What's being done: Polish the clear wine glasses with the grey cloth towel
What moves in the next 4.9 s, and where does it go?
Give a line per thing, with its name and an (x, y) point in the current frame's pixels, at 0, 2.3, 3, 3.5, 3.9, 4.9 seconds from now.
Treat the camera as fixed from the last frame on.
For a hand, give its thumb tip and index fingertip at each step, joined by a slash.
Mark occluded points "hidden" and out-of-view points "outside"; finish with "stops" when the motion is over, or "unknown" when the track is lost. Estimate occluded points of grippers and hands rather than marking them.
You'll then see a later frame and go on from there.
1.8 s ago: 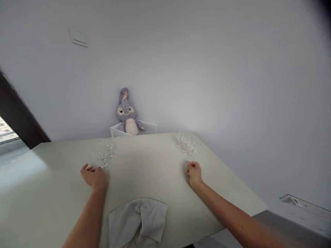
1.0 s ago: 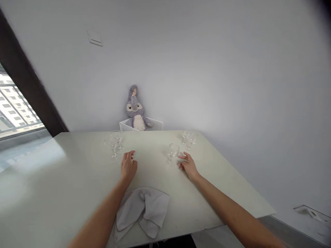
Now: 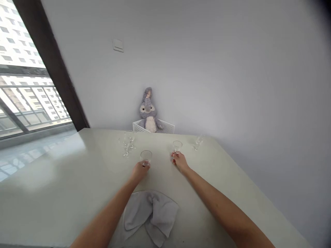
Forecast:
grey cloth towel: (150, 215) (150, 215) (150, 215) (150, 215) (150, 215) (184, 145)
clear wine glass: (146, 159) (132, 156) stops
clear wine glass: (176, 149) (119, 164) (117, 161) (119, 155) (122, 154) (122, 154)
clear wine glass: (198, 143) (198, 143) (173, 147) (141, 148) stops
left hand: (149, 166)/(150, 166) (114, 220)/(118, 207) (117, 171)/(113, 171) (120, 162)/(117, 160) (121, 166)/(116, 163) unknown
right hand: (173, 155)/(173, 154) (196, 156)/(198, 151) (171, 149)/(171, 149) (139, 152)/(138, 153) (147, 161)/(144, 158) (184, 143)/(184, 140)

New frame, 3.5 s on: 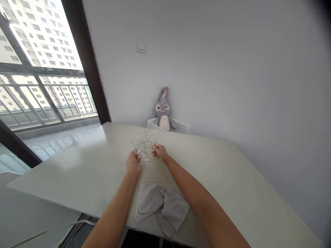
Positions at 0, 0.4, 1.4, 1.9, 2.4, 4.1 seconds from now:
grey cloth towel: (162, 207) (162, 207) (198, 145) (236, 158) (189, 154) (173, 183)
right hand: (153, 147)/(152, 148) (161, 155)/(158, 153) (198, 144)/(198, 141) (235, 158)/(236, 155) (190, 159)/(191, 154) (178, 197)/(175, 184)

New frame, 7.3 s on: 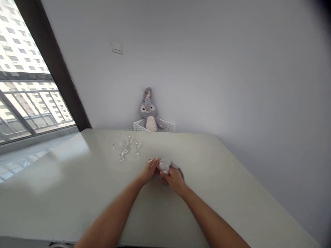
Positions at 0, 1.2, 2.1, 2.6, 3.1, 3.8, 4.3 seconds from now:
grey cloth towel: (168, 169) (168, 178) (175, 162) (167, 162) (174, 165) (165, 165) (156, 179)
clear wine glass: (161, 164) (161, 162) (168, 163) (158, 162) (172, 167) (163, 154) (144, 145)
left hand: (159, 159)/(165, 160) (163, 165)/(163, 155) (161, 167)/(160, 163) (158, 165)/(157, 170) (166, 171)/(166, 162) (164, 165)/(163, 156) (145, 154)/(147, 150)
right hand: (162, 171)/(162, 173) (169, 162)/(166, 164) (176, 167)/(173, 168) (164, 170)/(160, 168) (177, 157)/(174, 159) (166, 164)/(161, 163) (152, 188)/(151, 180)

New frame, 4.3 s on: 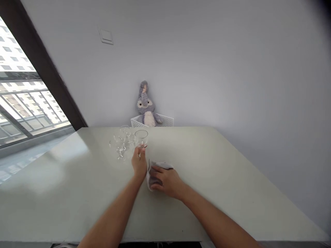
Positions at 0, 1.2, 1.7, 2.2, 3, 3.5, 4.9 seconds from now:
grey cloth towel: (156, 174) (159, 177) (159, 177) (160, 169) (171, 162) (175, 170) (169, 176)
clear wine glass: (141, 141) (206, 132) stops
clear wine glass: (136, 143) (136, 143) (136, 143) (145, 146) (164, 150) (168, 154) (165, 158)
left hand: (144, 149)/(145, 146) (154, 156)/(153, 152) (134, 151)/(131, 149) unknown
right hand: (152, 184)/(150, 176) (202, 137)/(202, 137) (188, 148)/(186, 146) (162, 176)/(159, 176) (171, 166)/(167, 163) (178, 158)/(175, 162) (175, 160)/(172, 163)

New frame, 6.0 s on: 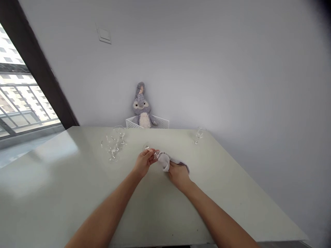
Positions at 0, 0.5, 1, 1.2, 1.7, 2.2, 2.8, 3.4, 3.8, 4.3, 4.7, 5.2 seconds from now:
grey cloth towel: (167, 163) (165, 159) (165, 167) (173, 159) (172, 156) (157, 179) (164, 185) (164, 185) (162, 186) (168, 181) (170, 176) (185, 155)
clear wine glass: (111, 149) (111, 149) (111, 149) (111, 149) (111, 149) (111, 149) (111, 149) (111, 149) (111, 149) (111, 149) (113, 147) (149, 147)
clear wine glass: (159, 156) (159, 155) (166, 160) (170, 156) (171, 158) (153, 143) (192, 143) (206, 141) stops
left hand: (152, 150)/(154, 151) (158, 155)/(159, 154) (159, 155)/(160, 154) (158, 156)/(158, 152) (164, 161)/(165, 162) (151, 152)/(154, 150) (168, 172)/(169, 155) (167, 167)/(166, 155) (140, 151)/(139, 149) (103, 158)/(110, 155) (108, 152)/(112, 153) (143, 146)/(144, 148)
right hand: (169, 170)/(163, 167) (164, 170)/(161, 157) (175, 154)/(167, 155) (178, 154)/(177, 151) (182, 154)/(173, 150) (167, 165)/(162, 166) (187, 147)/(186, 147) (204, 145)/(205, 144) (166, 167)/(166, 168) (158, 175)/(165, 178) (168, 172)/(172, 173) (191, 153)/(193, 154)

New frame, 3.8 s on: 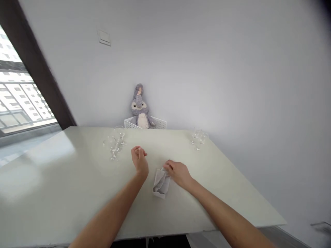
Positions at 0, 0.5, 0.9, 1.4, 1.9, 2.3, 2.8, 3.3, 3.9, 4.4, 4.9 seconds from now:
grey cloth towel: (161, 183) (167, 178) (169, 173) (183, 154) (163, 168) (164, 171) (168, 173) (167, 172) (166, 167) (168, 167) (179, 149)
clear wine glass: (112, 148) (112, 148) (114, 146) (149, 146) (159, 151) (160, 155) (163, 157) (162, 157) (164, 161) (165, 162) (156, 152)
left hand: (141, 150)/(141, 148) (105, 157)/(111, 154) (110, 152)/(113, 152) (143, 145)/(144, 148) (154, 151)/(153, 150) (158, 154)/(157, 151) (164, 161)/(165, 152) (164, 160)/(165, 152) (162, 157)/(164, 154) (161, 164)/(161, 158) (153, 157)/(151, 159)
right hand: (166, 165)/(166, 166) (158, 172)/(165, 175) (168, 169)/(171, 170) (189, 152)/(190, 153) (169, 163)/(168, 162) (166, 166)/(162, 163) (169, 162)/(166, 161) (169, 163)/(166, 165) (163, 168)/(163, 169) (166, 169)/(166, 169) (176, 160)/(171, 153)

